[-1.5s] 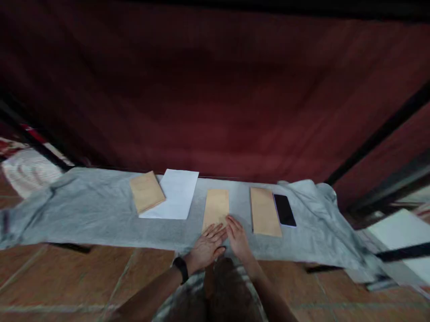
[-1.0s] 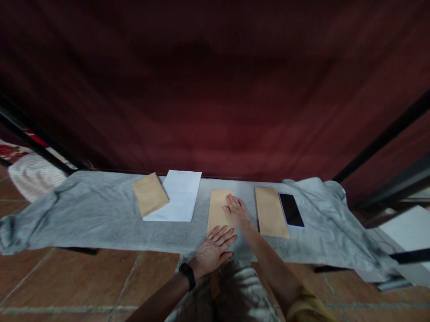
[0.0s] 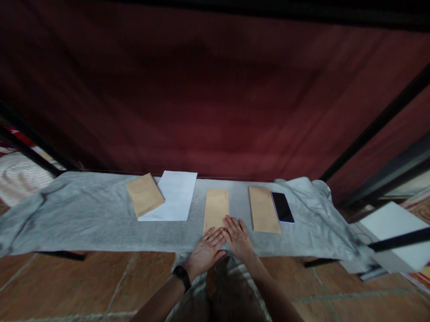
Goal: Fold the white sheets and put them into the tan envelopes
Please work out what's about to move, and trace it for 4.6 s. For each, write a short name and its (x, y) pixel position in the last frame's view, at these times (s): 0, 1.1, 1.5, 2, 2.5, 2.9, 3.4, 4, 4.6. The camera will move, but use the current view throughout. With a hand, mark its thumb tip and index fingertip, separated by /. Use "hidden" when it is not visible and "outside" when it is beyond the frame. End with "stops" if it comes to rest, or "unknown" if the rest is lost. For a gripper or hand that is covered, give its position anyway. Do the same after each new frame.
tan envelope: (216, 211) (218, 211) (223, 204) (257, 205) (266, 210) stops
white paper sheet: (172, 196) (172, 196) (172, 196) (172, 196) (172, 196) (172, 196) (174, 194) (180, 201) (218, 220)
right hand: (226, 233)/(224, 221) (229, 247)/(227, 233) (242, 243)/(238, 232) (257, 232)/(249, 238) (265, 226)/(261, 231) (262, 223)/(260, 229) (261, 229)/(258, 234) (258, 231)/(255, 234) (234, 231)/(234, 232)

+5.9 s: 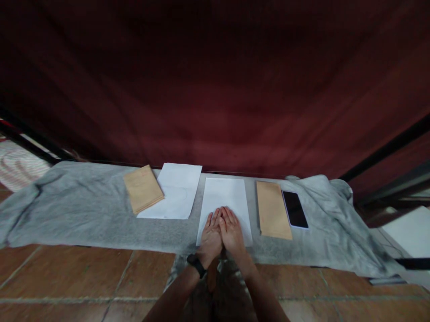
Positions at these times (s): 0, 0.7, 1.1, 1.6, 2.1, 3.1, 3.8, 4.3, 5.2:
white paper sheet: (224, 210) (224, 210) (224, 210) (224, 210) (224, 210) (224, 210) (224, 211) (220, 222) (220, 223)
left hand: (223, 229)/(228, 213) (212, 219)/(208, 206) (222, 194)/(222, 185) (215, 192)/(209, 183) (218, 219)/(221, 206) (206, 242)/(203, 226) (198, 247)/(210, 236) (195, 254)/(202, 254) (197, 231)/(195, 215)
right hand: (221, 222)/(220, 210) (236, 219)/(243, 207) (224, 192)/(223, 185) (231, 186)/(236, 179) (225, 217)/(225, 205) (235, 242)/(241, 225) (238, 247)/(241, 230) (254, 250)/(250, 235) (248, 233)/(245, 236)

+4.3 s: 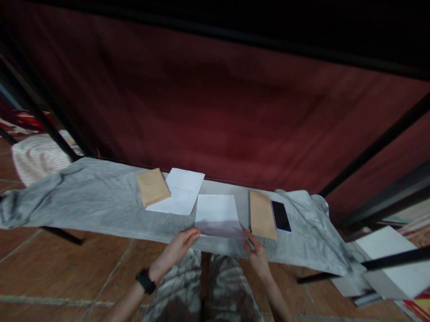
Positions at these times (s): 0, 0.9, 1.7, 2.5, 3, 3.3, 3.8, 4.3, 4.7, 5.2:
left hand: (199, 235)/(203, 239) (197, 226)/(197, 212) (215, 224)/(218, 213) (216, 217)/(212, 206) (216, 218)/(213, 207) (212, 217)/(211, 206) (224, 217)/(223, 208) (215, 216)/(212, 205) stops
right hand: (245, 243)/(242, 232) (241, 231)/(238, 234) (225, 223)/(224, 215) (228, 216)/(234, 208) (224, 218)/(227, 210) (225, 219)/(227, 210) (226, 220)/(227, 209) (230, 217)/(235, 210) (219, 217)/(221, 208) (228, 220)/(234, 211)

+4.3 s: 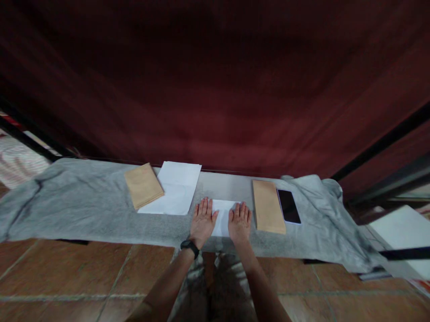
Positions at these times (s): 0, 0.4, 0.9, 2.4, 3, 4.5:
left hand: (216, 213)/(211, 201) (213, 214)/(213, 201) (213, 213)/(210, 201) (203, 222)/(200, 214) (210, 218)/(209, 211) (204, 219)/(200, 205)
right hand: (232, 213)/(237, 204) (220, 213)/(222, 203) (230, 216)/(236, 205) (236, 223)/(241, 211) (220, 233)/(225, 214) (221, 221)/(222, 211)

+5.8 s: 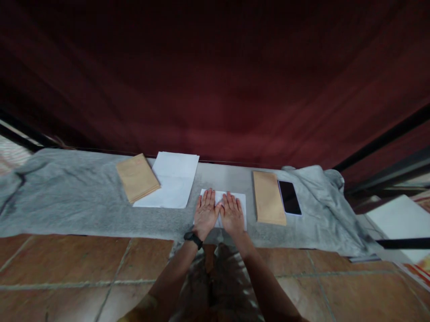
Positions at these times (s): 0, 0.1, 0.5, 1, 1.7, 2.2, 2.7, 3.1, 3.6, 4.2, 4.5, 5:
left hand: (218, 205)/(215, 193) (216, 204)/(211, 192) (205, 205)/(200, 195) (199, 209)/(200, 197) (220, 206)/(221, 196) (214, 203)/(213, 192) (214, 204)/(214, 193) (213, 206)/(209, 193) (221, 208)/(216, 196) (218, 214)/(214, 200) (211, 215)/(206, 201) (210, 216)/(205, 202)
right hand: (223, 207)/(224, 196) (224, 207)/(227, 196) (227, 208)/(232, 197) (227, 207)/(231, 197) (225, 209)/(226, 197) (229, 204)/(234, 195) (223, 205)/(227, 194) (231, 209)/(237, 197) (232, 210)/(238, 199) (233, 210)/(239, 198) (233, 210)/(239, 198) (222, 209)/(223, 198)

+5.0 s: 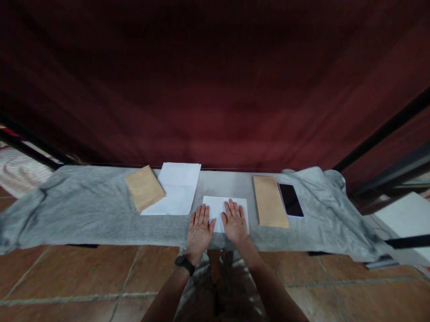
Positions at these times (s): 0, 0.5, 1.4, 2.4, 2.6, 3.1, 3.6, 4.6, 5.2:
left hand: (213, 221)/(208, 208) (213, 221)/(208, 207) (212, 222)/(208, 208) (205, 232)/(211, 226) (207, 230)/(210, 226) (209, 217)/(209, 217) (209, 217)/(208, 217) (227, 223)/(225, 208) (226, 223)/(225, 208)
right hand: (224, 214)/(225, 203) (234, 208)/(236, 199) (237, 204)/(236, 203) (246, 227)/(244, 224) (246, 231)/(242, 221) (240, 217)/(238, 217) (240, 216)/(239, 218) (240, 218)/(240, 212) (229, 218)/(227, 209)

